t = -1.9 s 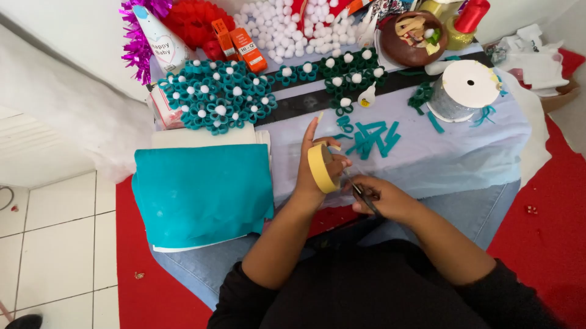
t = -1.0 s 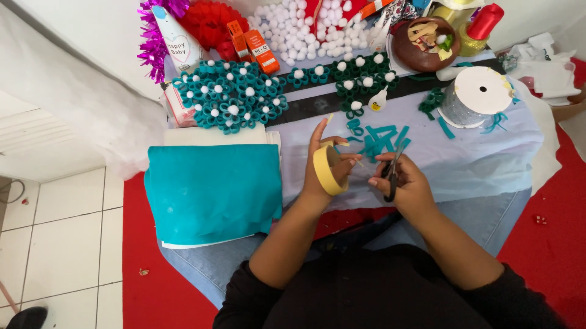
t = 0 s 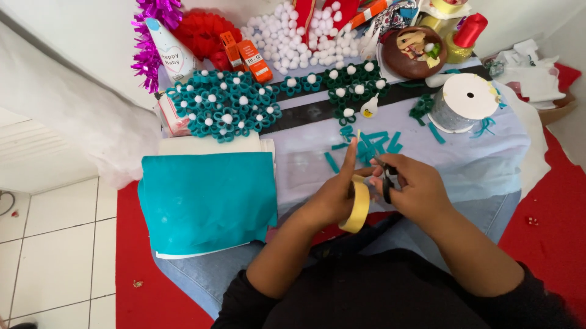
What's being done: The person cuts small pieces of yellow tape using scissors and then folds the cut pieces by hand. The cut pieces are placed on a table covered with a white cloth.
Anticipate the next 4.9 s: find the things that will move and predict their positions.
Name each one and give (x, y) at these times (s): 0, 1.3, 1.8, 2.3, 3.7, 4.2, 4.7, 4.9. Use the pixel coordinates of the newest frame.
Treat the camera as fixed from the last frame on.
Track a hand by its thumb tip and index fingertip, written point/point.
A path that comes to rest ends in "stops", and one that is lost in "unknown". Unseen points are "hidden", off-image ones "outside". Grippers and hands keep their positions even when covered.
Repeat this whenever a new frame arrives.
yellow tape roll: (355, 205) (364, 219) (367, 211) (355, 218) (362, 211) (362, 212) (366, 204) (359, 203)
black-handled scissors: (386, 178) (384, 197) (379, 206) (375, 199) (374, 205) (375, 196) stops
left hand: (373, 200)/(350, 141) (361, 206)/(371, 146) (365, 198)/(383, 165) (374, 198)/(385, 178) (376, 200)/(385, 170) (371, 190)/(376, 164) (355, 194)/(376, 162) (353, 182)/(359, 153)
right hand: (371, 182)/(382, 161) (372, 194)/(369, 188) (373, 203)/(367, 192) (378, 198)/(368, 191) (367, 205)/(365, 197) (368, 198)/(366, 188) (369, 197)/(370, 186) (366, 199)/(365, 185)

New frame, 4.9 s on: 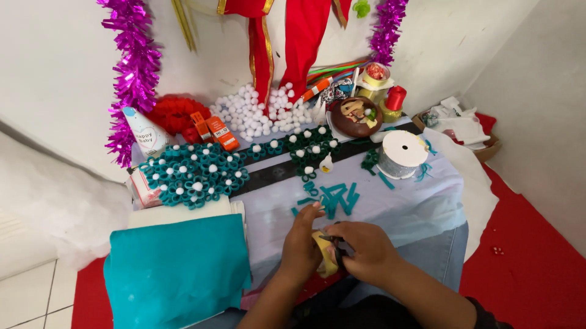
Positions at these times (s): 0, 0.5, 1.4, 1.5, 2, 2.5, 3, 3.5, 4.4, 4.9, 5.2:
yellow tape roll: (325, 253) (329, 260) (321, 234) (321, 236) (327, 245) (327, 245) (327, 245) (327, 246) (300, 246) stops
black-handled scissors: (338, 244) (337, 229) (368, 218) (369, 226) (360, 230) (359, 229) (358, 229) (360, 230) (370, 243) (363, 242) (356, 243)
left hand: (318, 233)/(318, 206) (334, 247)/(328, 205) (319, 223)/(334, 221) (319, 225)/(335, 224) (328, 230)/(339, 233) (327, 231)/(340, 236) (328, 231)/(340, 234) (328, 233)/(341, 236) (318, 234)/(328, 242) (314, 232)/(327, 240) (315, 232)/(328, 236)
right hand: (331, 248)/(328, 234) (330, 235)/(331, 219) (357, 238)/(359, 219) (360, 247)/(365, 231) (350, 252)/(354, 236) (350, 252)/(350, 234) (350, 251)/(350, 232) (353, 249)/(350, 227) (360, 264)/(355, 240) (355, 266)/(348, 247) (356, 260)/(338, 249)

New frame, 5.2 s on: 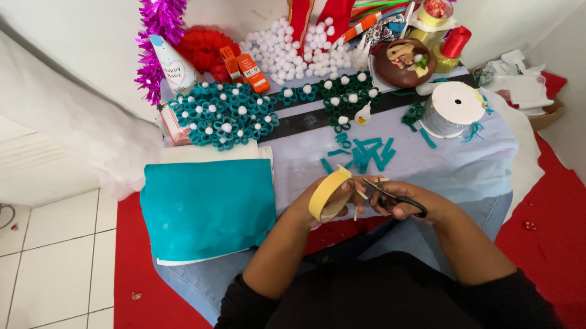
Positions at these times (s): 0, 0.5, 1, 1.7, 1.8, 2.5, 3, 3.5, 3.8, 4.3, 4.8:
yellow tape roll: (331, 195) (321, 178) (326, 176) (327, 173) (329, 174) (325, 173) (335, 170) (334, 171) (334, 174) (333, 177) (324, 169)
black-handled scissors: (390, 197) (387, 197) (377, 204) (367, 206) (368, 209) (361, 211) (371, 205) (368, 204) (362, 207) (362, 211) (374, 202)
small yellow tape strip: (371, 184) (371, 177) (359, 187) (354, 187) (356, 188) (347, 193) (359, 188) stops
left hand: (348, 183)/(361, 188) (338, 164)/(342, 163) (351, 180)/(338, 160) (350, 181)/(335, 159) (352, 182)/(336, 159) (350, 174)/(333, 160) (355, 183)/(340, 158) (354, 184)/(339, 159) (353, 181)/(337, 157) (352, 180)/(335, 157) (344, 173)/(327, 154)
right hand: (389, 214)/(369, 202) (376, 218)/(371, 194) (361, 224)/(364, 194) (350, 222)/(355, 195) (354, 227)/(354, 206) (350, 235)/(349, 199) (356, 223)/(358, 193) (353, 219)/(358, 187) (347, 220)/(355, 192) (345, 232)/(354, 201) (363, 226)/(357, 190)

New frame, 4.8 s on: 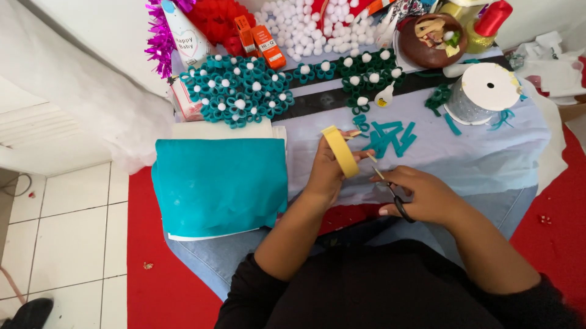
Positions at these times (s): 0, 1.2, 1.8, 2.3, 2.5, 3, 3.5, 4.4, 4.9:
yellow tape roll: (340, 152) (325, 151) (332, 161) (331, 163) (331, 162) (337, 165) (346, 168) (351, 168) (355, 170)
black-handled scissors: (390, 188) (396, 166) (368, 186) (364, 190) (357, 189) (358, 192) (363, 198) (355, 202) (357, 205)
small yellow tape strip: (378, 172) (390, 145) (366, 162) (366, 163) (367, 163) (368, 164) hidden hidden hidden
left hand: (361, 157)/(343, 136) (349, 159)/(340, 132) (353, 171)/(353, 146) (348, 172)/(350, 147) (347, 172)/(352, 146) (348, 174)/(357, 147) (357, 179)/(370, 152) (363, 180)/(371, 155) (370, 180)/(372, 154)
right hand: (377, 212)/(372, 175) (376, 183)/(401, 162) (352, 194)/(370, 196) (349, 195)/(365, 199) (351, 201)/(361, 209) (379, 168)/(379, 163) (376, 168)/(375, 169) (413, 159)/(413, 156) (391, 163)/(395, 158)

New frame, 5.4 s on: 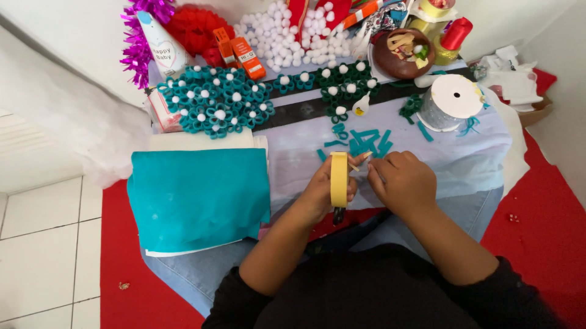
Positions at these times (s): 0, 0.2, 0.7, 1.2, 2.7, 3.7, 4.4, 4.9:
yellow tape roll: (339, 179) (338, 180) (340, 181) (347, 184) (333, 181) (328, 178) (323, 174) (311, 165)
black-handled scissors: (339, 213) (338, 214) (338, 215) (339, 216) (334, 211) (334, 204) (334, 197) (332, 193)
left hand: (351, 187)/(350, 163) (351, 188)/(350, 163) (353, 189)/(353, 164) (361, 187)/(362, 164) (356, 179)/(345, 161) (351, 171)/(341, 160) (344, 165)/(337, 157) (331, 159)/(327, 148)
right hand: (367, 167)/(373, 165) (367, 166)/(373, 165) (367, 167)/(372, 168) (365, 170)/(370, 168) (374, 182)/(377, 176) (379, 168)/(381, 179) (365, 179)/(370, 181) (359, 198)/(372, 208)

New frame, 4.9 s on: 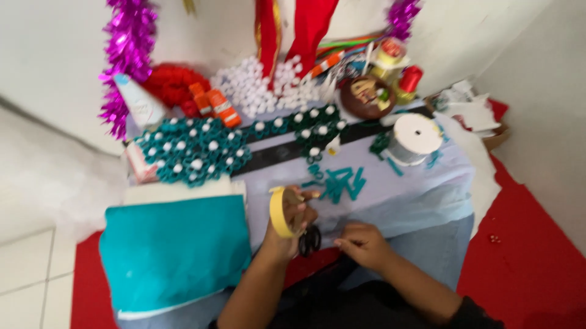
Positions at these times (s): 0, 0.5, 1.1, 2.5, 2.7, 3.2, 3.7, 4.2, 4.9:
yellow tape roll: (287, 211) (281, 210) (293, 216) (320, 235) (320, 234) (324, 239) (325, 240) (325, 242) (330, 244)
black-handled scissors: (309, 238) (306, 233) (350, 222) (360, 185) (365, 186) (359, 183) (360, 184) (356, 182) (349, 189)
left hand: (305, 204)/(301, 193) (301, 201)/(291, 190) (308, 204)/(299, 197) (328, 223)/(337, 200) (322, 222)/(332, 191) (323, 228)/(335, 193) (323, 229)/(336, 195) (325, 227)/(337, 195) (325, 230)/(340, 199)
right hand: (335, 241)/(350, 250) (310, 239)/(311, 218) (347, 227)/(347, 202) (344, 203)/(353, 173) (352, 203)/(359, 174) (345, 206)/(353, 174) (346, 206)/(355, 174) (343, 207)/(351, 177) (345, 207)/(349, 180)

